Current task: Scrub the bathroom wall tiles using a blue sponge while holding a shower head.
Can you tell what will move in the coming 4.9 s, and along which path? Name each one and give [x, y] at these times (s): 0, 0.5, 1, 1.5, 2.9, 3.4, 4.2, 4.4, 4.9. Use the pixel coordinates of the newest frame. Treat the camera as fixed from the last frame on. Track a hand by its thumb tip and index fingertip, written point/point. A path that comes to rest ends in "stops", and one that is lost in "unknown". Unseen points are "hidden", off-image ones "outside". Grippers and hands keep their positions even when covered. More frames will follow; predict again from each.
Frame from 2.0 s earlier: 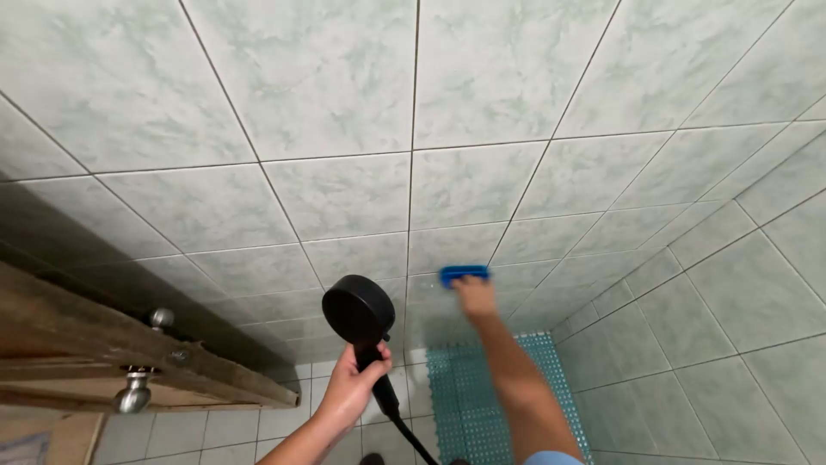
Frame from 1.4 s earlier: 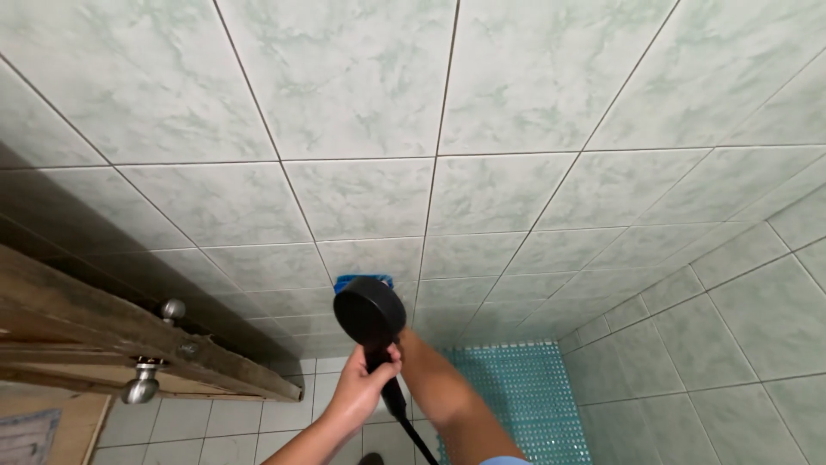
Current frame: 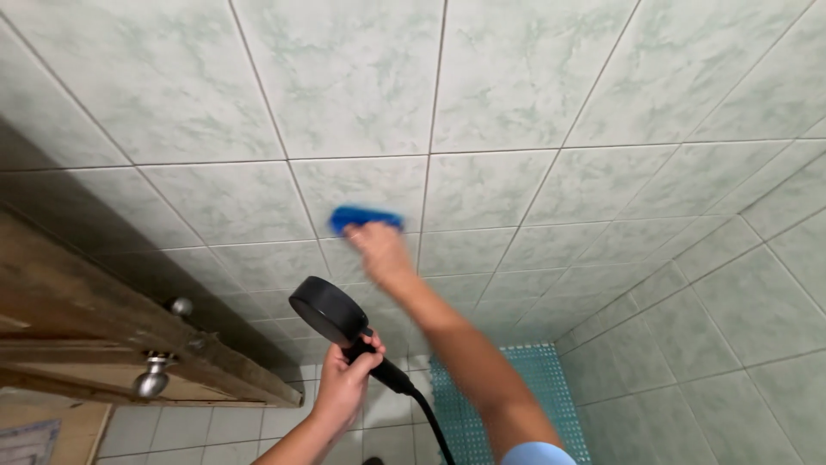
black handheld shower head: [332, 314] [322, 315] [332, 312] [349, 291] [315, 184] [252, 118] [166, 255] [164, 277] [186, 272]
blue scrubbing sponge: [366, 221] [434, 241] [373, 220] [460, 174] [424, 191] [405, 140] [362, 164] [392, 144] [324, 224]
left hand: [375, 357]/[368, 341] [364, 355]/[358, 340] [383, 353]/[372, 338] [391, 335]/[383, 320] [368, 238]/[354, 228] [352, 182]/[332, 172] [255, 277]/[236, 275] [248, 299]/[233, 299] [259, 301]/[243, 300]
right hand: [358, 241]/[347, 228] [427, 258]/[420, 249] [371, 240]/[355, 228] [456, 196]/[450, 188] [415, 212]/[409, 201] [401, 150]/[390, 135] [360, 178]/[347, 167] [388, 166]/[373, 153] [322, 246]/[305, 236]

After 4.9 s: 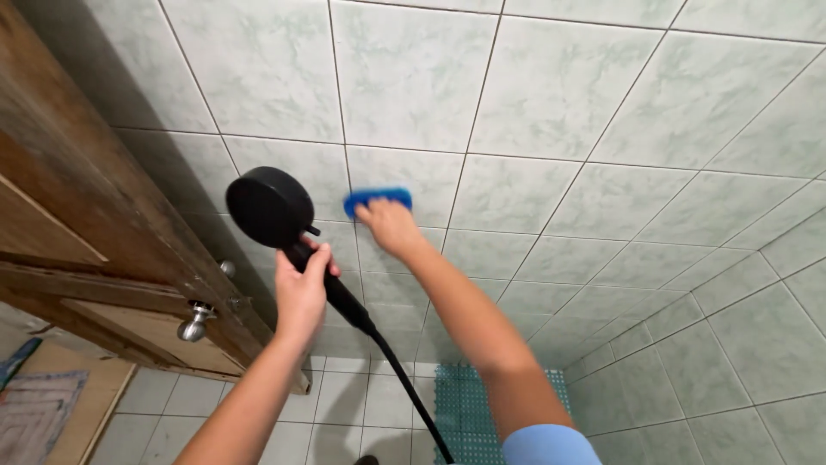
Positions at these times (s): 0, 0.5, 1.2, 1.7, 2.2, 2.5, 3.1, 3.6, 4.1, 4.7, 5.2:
black handheld shower head: [274, 212] [286, 210] [279, 190] [264, 181] [281, 163] [297, 169] [354, 209] [358, 214] [397, 232] [356, 227] [336, 244]
blue scrubbing sponge: [378, 201] [405, 105] [510, 159] [364, 110] [599, 47] [445, 110] [555, 190] [453, 218] [499, 218] [551, 230] [368, 222]
left hand: [325, 247]/[312, 245] [336, 252]/[325, 250] [334, 228]/[324, 226] [335, 219]/[324, 219] [352, 203]/[340, 200] [365, 207]/[353, 205] [391, 253]/[382, 249] [389, 257]/[380, 253] [411, 281]/[405, 276] [375, 272]/[367, 268] [357, 287]/[349, 284]
right hand: [374, 220]/[360, 210] [386, 120]/[386, 105] [508, 170]/[519, 159] [355, 129]/[342, 105] [595, 47]/[615, 33] [448, 128]/[446, 115] [555, 198]/[565, 192] [449, 233]/[449, 223] [501, 227]/[494, 226] [550, 236]/[556, 233] [346, 245]/[344, 233]

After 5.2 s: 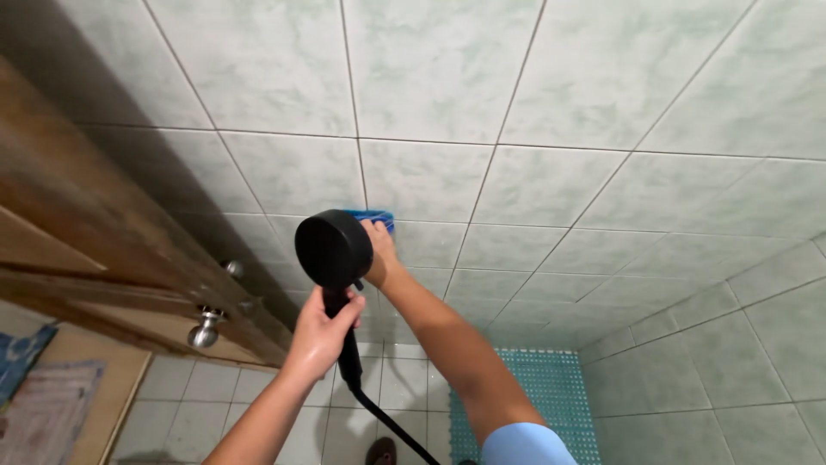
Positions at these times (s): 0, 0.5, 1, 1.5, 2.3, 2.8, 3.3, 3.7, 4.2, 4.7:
black handheld shower head: [334, 253] [350, 247] [356, 248] [355, 246] [308, 239] [348, 211] [387, 216] [430, 226] [388, 227] [427, 251]
blue scrubbing sponge: [370, 221] [511, 238] [423, 231] [524, 244] [385, 180] [432, 154] [639, 164] [470, 193] [617, 218] [480, 235]
left hand: [359, 299]/[351, 295] [373, 294]/[365, 290] [377, 296]/[370, 290] [377, 295]/[369, 291] [347, 284]/[337, 278] [395, 257]/[384, 252] [427, 262]/[416, 258] [453, 278]/[444, 266] [419, 273]/[410, 266] [442, 300]/[436, 292]
right hand: [348, 246]/[345, 234] [498, 253]/[501, 248] [416, 246]/[410, 237] [508, 250]/[511, 247] [379, 201]/[366, 185] [419, 175]/[414, 164] [649, 168]/[651, 164] [460, 212]/[458, 200] [632, 219]/[624, 220] [479, 245]/[475, 243]

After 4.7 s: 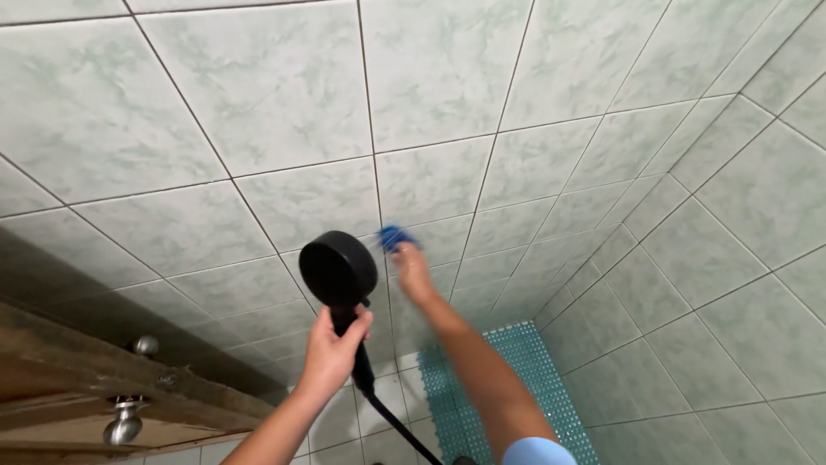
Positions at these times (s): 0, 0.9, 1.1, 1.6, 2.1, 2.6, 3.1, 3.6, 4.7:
black handheld shower head: [338, 274] [355, 266] [351, 267] [381, 256] [407, 245] [426, 230] [446, 213] [433, 210] [409, 175]
blue scrubbing sponge: [398, 240] [441, 231] [485, 224] [484, 216] [482, 212] [569, 187] [499, 136] [529, 138] [481, 2]
left hand: [367, 316]/[360, 310] [379, 310]/[373, 303] [375, 309]/[367, 305] [404, 299]/[397, 294] [433, 289]/[426, 283] [453, 272]/[444, 268] [485, 252]/[474, 248] [483, 244]/[472, 240] [480, 210]/[470, 207]
right hand: [399, 249]/[396, 249] [439, 249]/[430, 241] [473, 236]/[473, 232] [478, 230]/[476, 223] [482, 221]/[482, 214] [579, 184]/[573, 186] [507, 153]/[499, 148] [531, 153]/[527, 143] [487, 26]/[486, 9]

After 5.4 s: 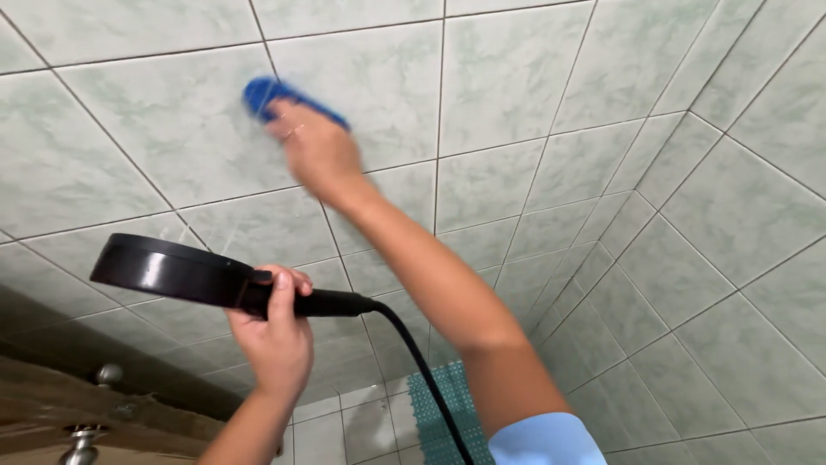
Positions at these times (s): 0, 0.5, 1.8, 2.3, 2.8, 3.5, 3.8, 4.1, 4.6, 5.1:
black handheld shower head: [181, 274] [203, 290] [340, 279] [329, 287] [335, 294] [349, 299] [354, 301] [334, 306] [324, 315] [309, 327]
blue scrubbing sponge: [294, 105] [431, 18] [395, 242] [468, 235] [426, 257] [488, 253] [471, 250] [454, 258] [371, 284] [381, 303]
left hand: [284, 277]/[271, 279] [290, 302]/[281, 303] [383, 312]/[372, 308] [370, 320]/[360, 316] [373, 328]/[364, 323] [382, 334]/[373, 326] [383, 338]/[374, 329] [363, 344]/[354, 339] [349, 353]/[341, 347] [336, 364]/[329, 357]
right hand: [288, 115]/[286, 96] outside [390, 253]/[390, 246] [466, 247]/[466, 243] [423, 271]/[422, 261] [503, 251]/[496, 249] [492, 249]/[486, 246] [458, 259]/[454, 257] [363, 303]/[360, 302] [375, 319]/[367, 315]

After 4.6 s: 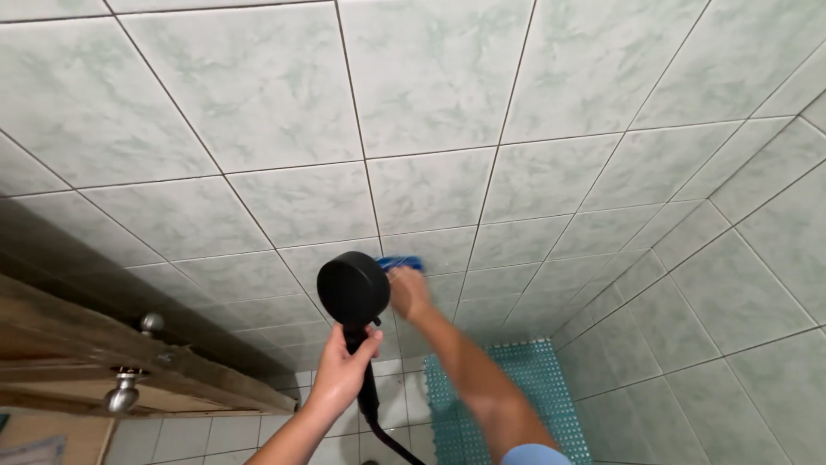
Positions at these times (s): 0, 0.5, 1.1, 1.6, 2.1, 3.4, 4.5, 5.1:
black handheld shower head: [354, 293] [338, 304] [284, 315] [280, 307] [281, 303] [196, 329] [278, 296] [306, 290]
blue scrubbing sponge: [399, 265] [405, 285] [383, 204] [416, 246] [340, 255] [247, 172] [487, 159] [391, 222]
left hand: [377, 335]/[368, 328] [363, 345]/[355, 336] [334, 342]/[326, 338] [326, 339]/[317, 332] [322, 338]/[314, 332] [266, 345]/[255, 339] [328, 327]/[318, 320] [347, 330]/[339, 322]
right hand: [389, 283]/[385, 281] [398, 300]/[390, 295] [378, 229]/[363, 212] [413, 265]/[401, 257] [332, 278]/[321, 270] [241, 197]/[224, 181] [493, 171]/[494, 163] [386, 236]/[385, 228]

